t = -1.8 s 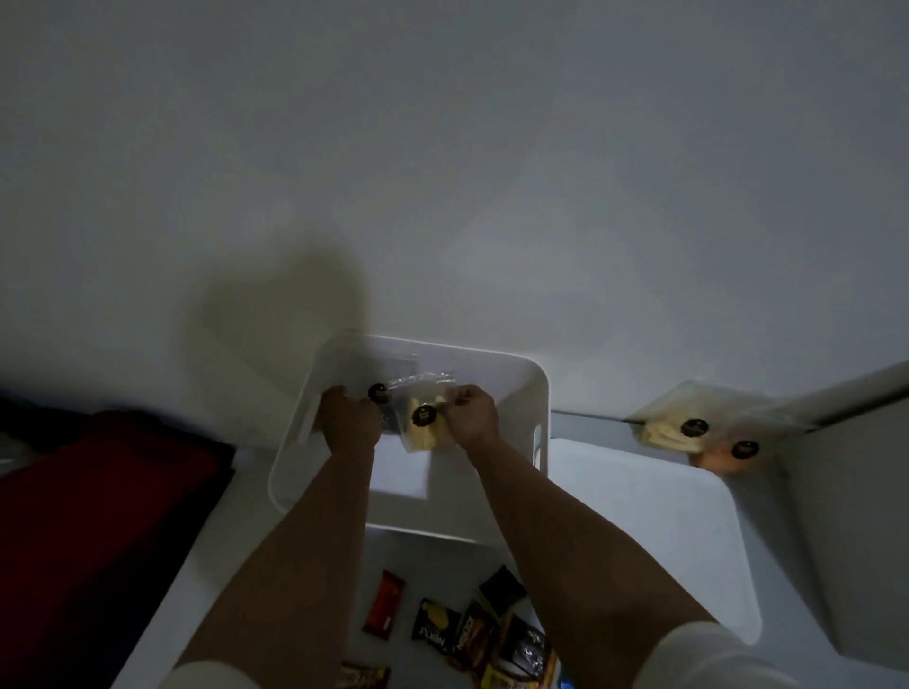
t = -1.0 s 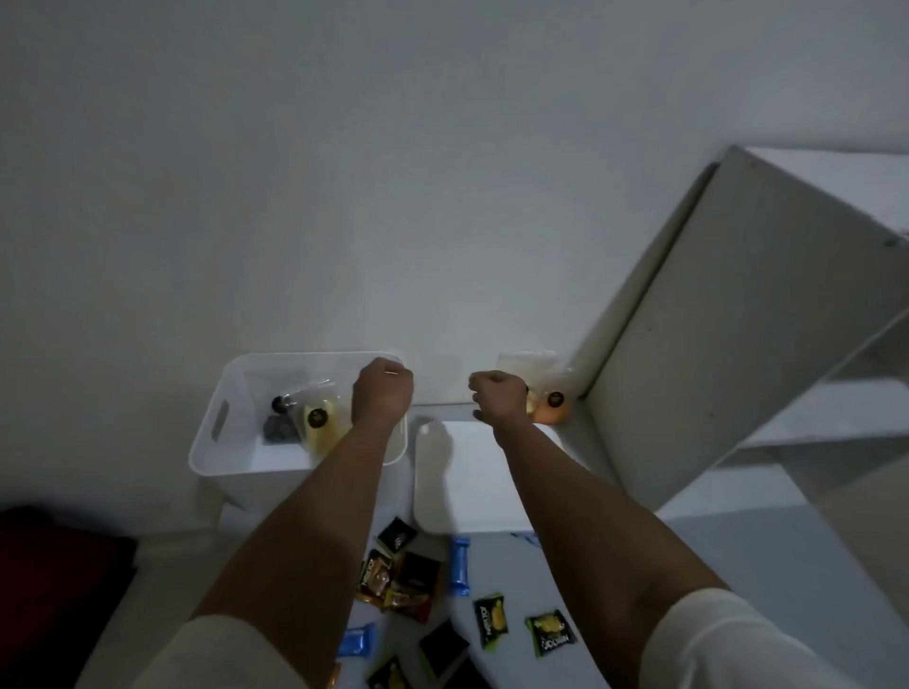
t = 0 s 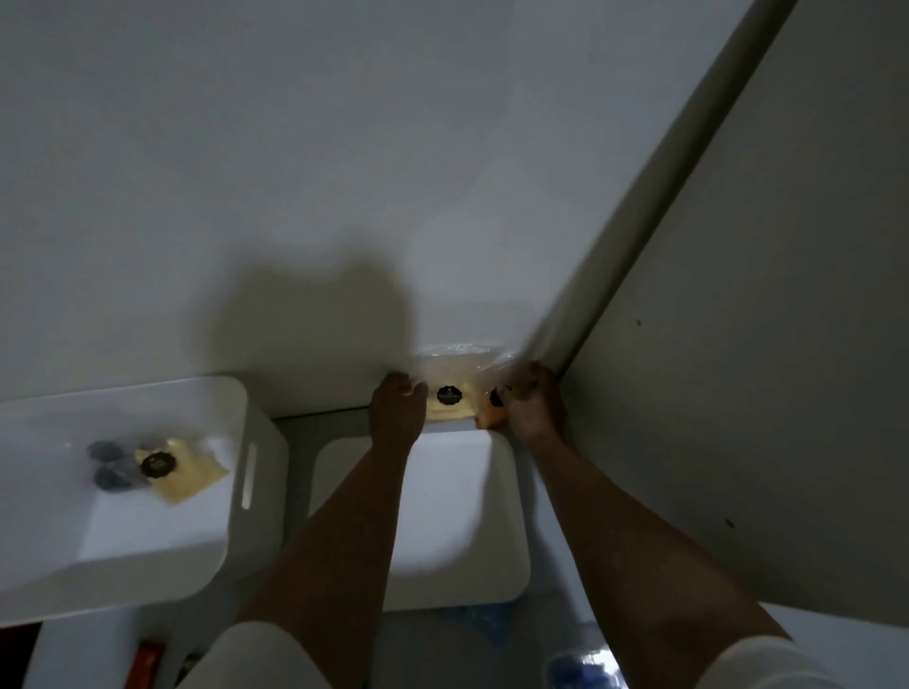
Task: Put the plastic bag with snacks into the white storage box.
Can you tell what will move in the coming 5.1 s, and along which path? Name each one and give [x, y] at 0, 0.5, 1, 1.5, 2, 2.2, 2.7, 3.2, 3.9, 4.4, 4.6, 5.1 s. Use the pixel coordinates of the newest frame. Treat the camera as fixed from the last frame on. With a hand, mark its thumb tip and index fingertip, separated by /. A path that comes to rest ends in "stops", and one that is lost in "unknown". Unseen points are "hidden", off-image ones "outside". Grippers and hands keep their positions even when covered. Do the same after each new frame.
clear bag of pale yellow stick snacks: [449, 389] [425, 384] [157, 398] [153, 455] [176, 479] [149, 495] stops
clear bag of orange snacks: [496, 398] [479, 389] [199, 401] [191, 451] [221, 478] [203, 491] [213, 494] stops
clear container of blue and red packets: [585, 671] [585, 671] [585, 671] [585, 671] [585, 671] [585, 671] [585, 671] [585, 671] outside outside outside [230, 550]
clear container of light blue packets: hidden hidden hidden [682, 650] [682, 650] [682, 650] [682, 650] [671, 687] [678, 642] outside outside [196, 519]
left hand: [422, 389]/[416, 395] [381, 382]/[394, 386] [59, 414]/[60, 412] [79, 465]/[82, 462] [88, 467]/[105, 481] [57, 495]/[32, 484] [241, 565]/[253, 537] outside/[517, 666] outside outside outside [71, 558]/[129, 567]
right hand: [501, 392]/[527, 373] [511, 384]/[508, 386] [210, 383]/[197, 360] [198, 422]/[207, 424] [224, 442]/[234, 432] [190, 462]/[223, 434] [403, 585]/[406, 556] outside/[744, 687] outside outside outside [206, 534]/[242, 446]

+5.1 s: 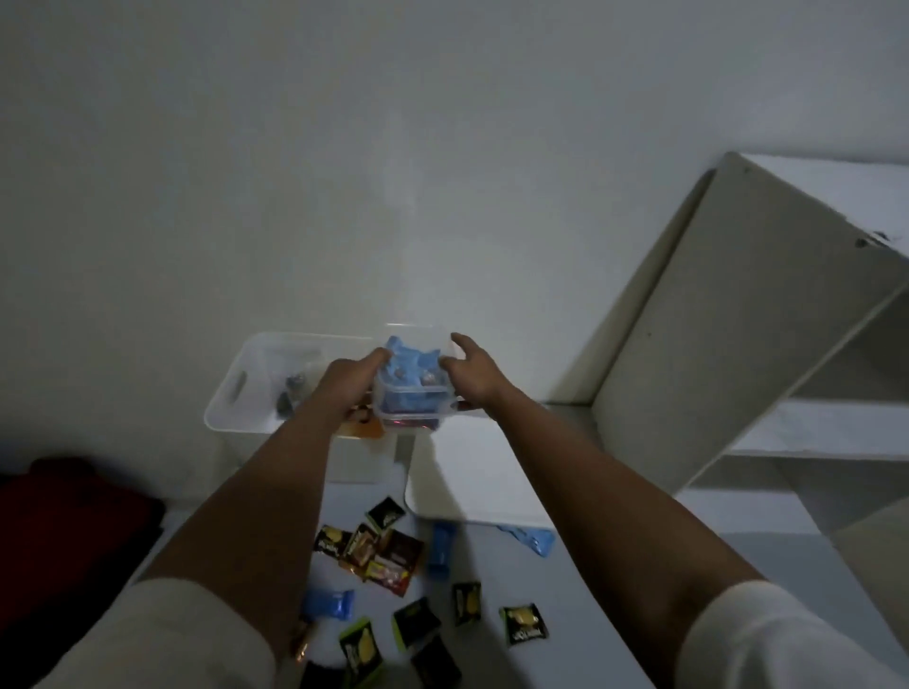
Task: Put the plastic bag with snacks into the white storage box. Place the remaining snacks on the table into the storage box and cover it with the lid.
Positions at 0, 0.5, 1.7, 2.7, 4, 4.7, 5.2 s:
clear container of blue and red packets: [412, 409] [364, 429] hidden hidden hidden hidden hidden
clear container of light blue packets: [413, 374] [360, 399] [360, 417] stops
handful of blue, green and orange snack packets: [330, 625] [330, 625] [330, 625] [328, 629] [332, 626] [370, 620] [388, 610]
handful of black and green snack packets: [454, 622] [454, 622] [454, 622] [454, 622] [447, 621] [417, 613] [426, 602]
left hand: [392, 350]/[390, 379] [341, 376]/[334, 402] [339, 377]/[339, 384] [344, 623]/[316, 557] outside/[314, 593] [386, 643]/[370, 601] [380, 635]/[376, 593]
right hand: [443, 359]/[451, 336] [370, 381]/[379, 388] [394, 373]/[404, 377] [486, 581]/[514, 552] outside/[480, 566] [400, 640]/[407, 603] [413, 619]/[422, 593]

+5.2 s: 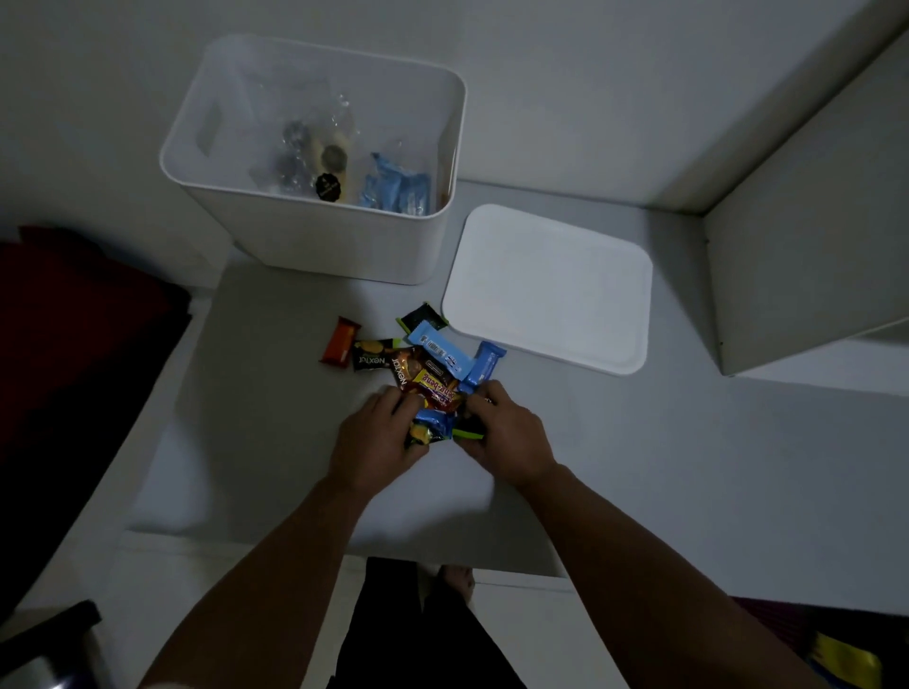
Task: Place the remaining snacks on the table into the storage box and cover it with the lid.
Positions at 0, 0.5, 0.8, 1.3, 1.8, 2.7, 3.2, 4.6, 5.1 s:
handful of blue, green and orange snack packets: [425, 425] [406, 377] [286, 105] [268, 134] [271, 163] [276, 208] [276, 208] hidden hidden
handful of black and green snack packets: [469, 423] [501, 366] [431, 129] [302, 140] [310, 191] [310, 191] [310, 191] hidden hidden
handful of red, black and brown snack packets: [378, 352] [378, 352] [378, 352] [378, 352] [378, 352] [409, 350] [414, 360] [263, 180] [263, 180]
handful of blue and yellow-red snack packets: [449, 365] [449, 365] [449, 365] [449, 365] [449, 365] [448, 374] [460, 369] [304, 169] [312, 194]
left hand: [416, 450]/[412, 409] [435, 406]/[413, 373] [320, 132]/[279, 109] [281, 158]/[265, 152] [300, 101]/[296, 107] [411, 363]/[423, 324] [415, 366]/[417, 337] [260, 107]/[257, 115] [505, 155]/[509, 160]
right hand: [454, 439]/[466, 414] [482, 381]/[495, 366] [412, 149]/[427, 155] [280, 124]/[287, 122] [449, 86]/[447, 67] [426, 390]/[441, 359] [446, 379]/[457, 360] [290, 138]/[301, 99] [586, 178]/[573, 174]

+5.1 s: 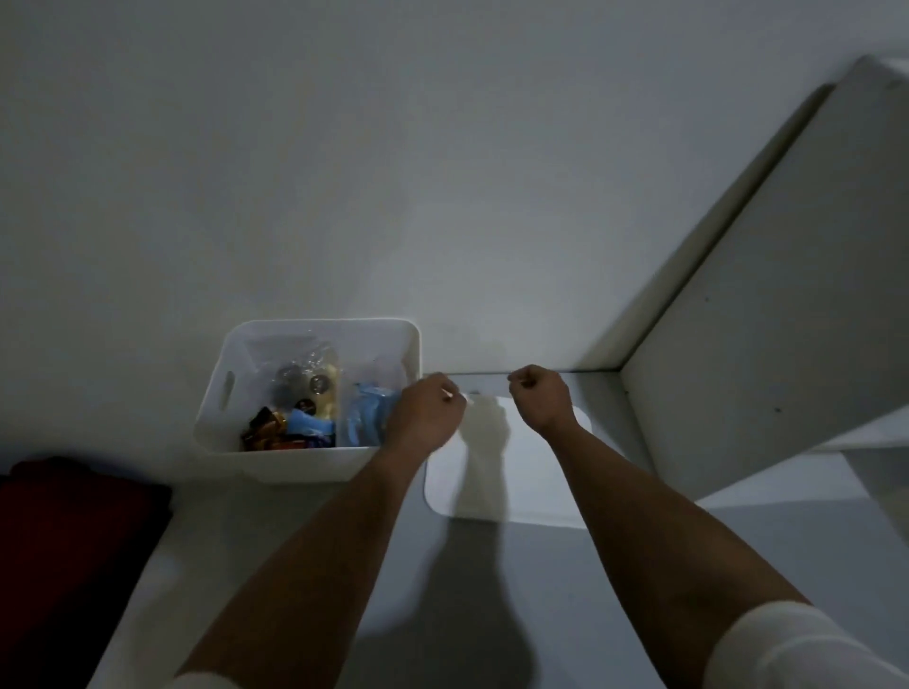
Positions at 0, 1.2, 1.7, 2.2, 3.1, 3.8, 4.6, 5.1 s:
white storage box lid: [511, 462] [556, 461] [501, 362] [314, 373] [310, 383] [308, 382] [310, 384] [315, 387]
left hand: [455, 397]/[459, 397] [474, 480]/[472, 469] [399, 367]/[400, 355] [207, 391]/[206, 382] [214, 390]/[201, 380] [236, 387]/[206, 372] [227, 390]/[206, 375] [280, 424]/[252, 396]
right hand: [517, 392]/[508, 388] [659, 480]/[652, 487] [617, 391]/[610, 395] [431, 379]/[433, 377] [418, 398]/[424, 379] [412, 398]/[426, 370] [417, 406]/[432, 382] [422, 408]/[445, 390]

